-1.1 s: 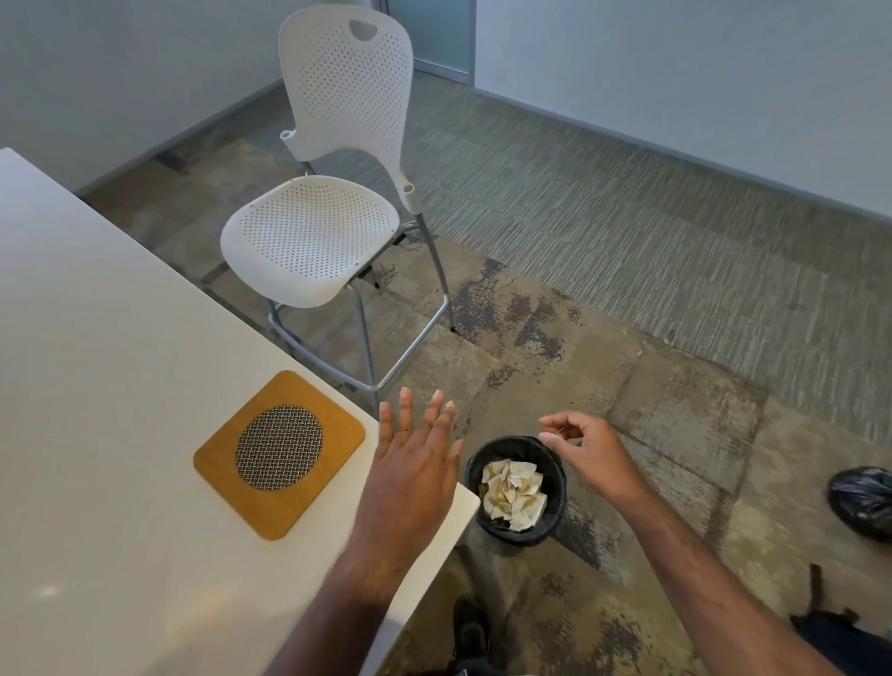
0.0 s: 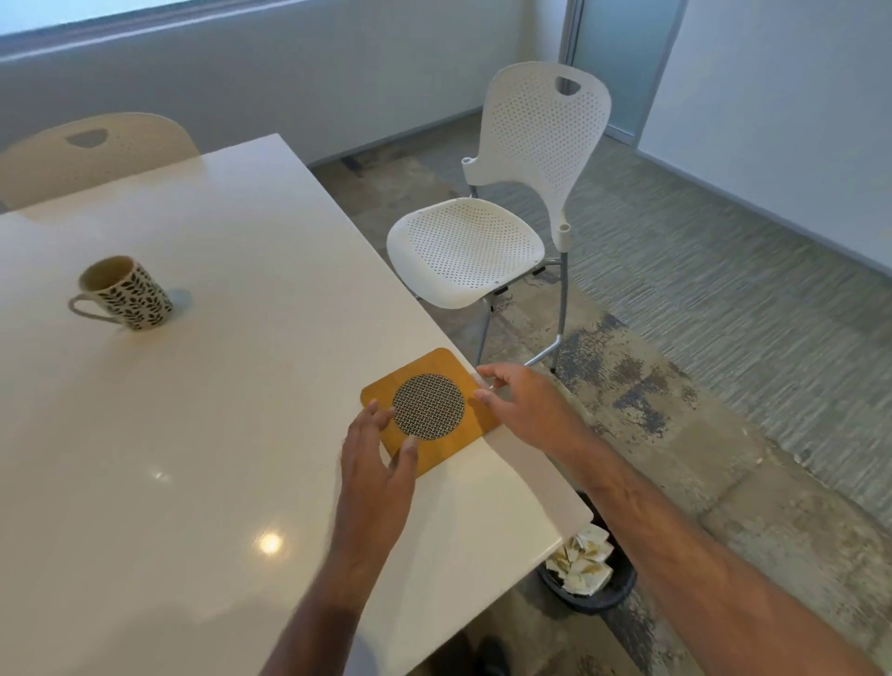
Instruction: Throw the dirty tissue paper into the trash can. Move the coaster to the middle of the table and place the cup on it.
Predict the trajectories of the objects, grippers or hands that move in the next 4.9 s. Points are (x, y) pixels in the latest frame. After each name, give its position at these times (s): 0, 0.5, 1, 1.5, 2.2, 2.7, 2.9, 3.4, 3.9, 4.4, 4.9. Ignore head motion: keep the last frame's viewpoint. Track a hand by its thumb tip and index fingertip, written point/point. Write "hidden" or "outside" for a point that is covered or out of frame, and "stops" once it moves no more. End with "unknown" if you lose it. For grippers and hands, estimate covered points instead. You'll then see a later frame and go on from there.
square wooden coaster with mesh center: (429, 410) (427, 410) (427, 407) (414, 411) (308, 456) (182, 522) (141, 552) (103, 603) (113, 604) stops
left hand: (412, 437)/(394, 404) (385, 420)/(368, 398) (376, 424)/(353, 399) (359, 422)/(335, 404) (235, 474)/(219, 450) (91, 549)/(74, 523) (40, 581)/(27, 556) outside (13, 638)/outside outside (29, 409)/(18, 385)
right hand: (476, 389)/(479, 365) (465, 396)/(467, 372) (463, 391)/(468, 372) (460, 393)/(461, 364) (353, 431)/(357, 397) (226, 490)/(221, 462) (183, 520)/(185, 489) (132, 594)/(146, 542) (118, 604)/(145, 545) (109, 528)/(111, 495) (129, 384)/(135, 359)

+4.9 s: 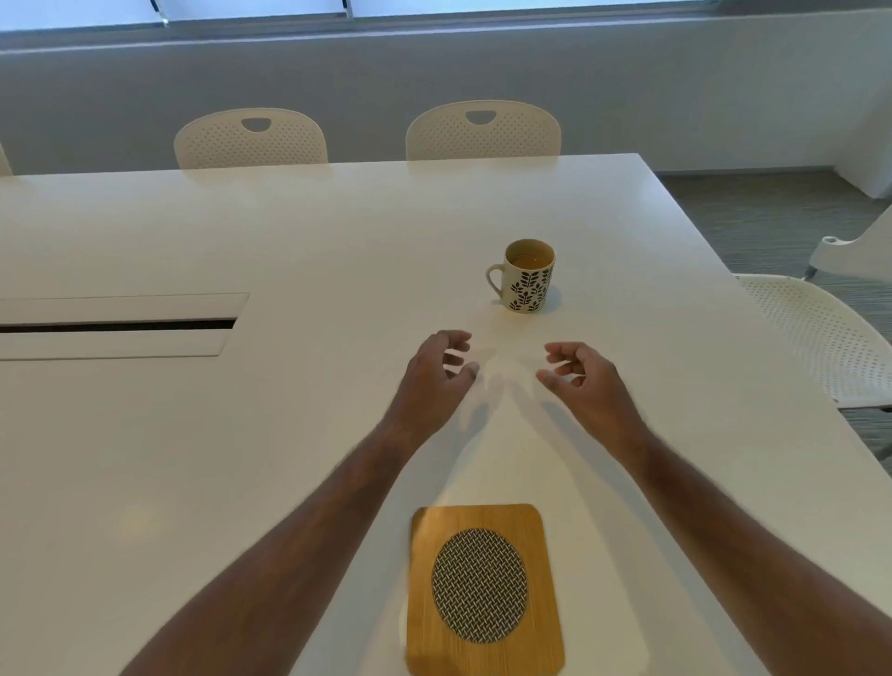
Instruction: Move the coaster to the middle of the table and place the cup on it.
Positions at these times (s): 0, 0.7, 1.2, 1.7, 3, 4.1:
white mug with black leaf pattern: (527, 276) (528, 275) (529, 273) (540, 250) (523, 432) (485, 566)
left hand: (472, 361)/(465, 335) (487, 279)/(487, 270) (493, 266)/(496, 269) (500, 239)/(503, 242) (459, 416)/(467, 413) (417, 563)/(426, 554)
right hand: (540, 373)/(547, 350) (518, 292)/(561, 248) (510, 286)/(542, 254) (518, 258)/(558, 226) (487, 472)/(551, 389) (439, 637)/(509, 521)

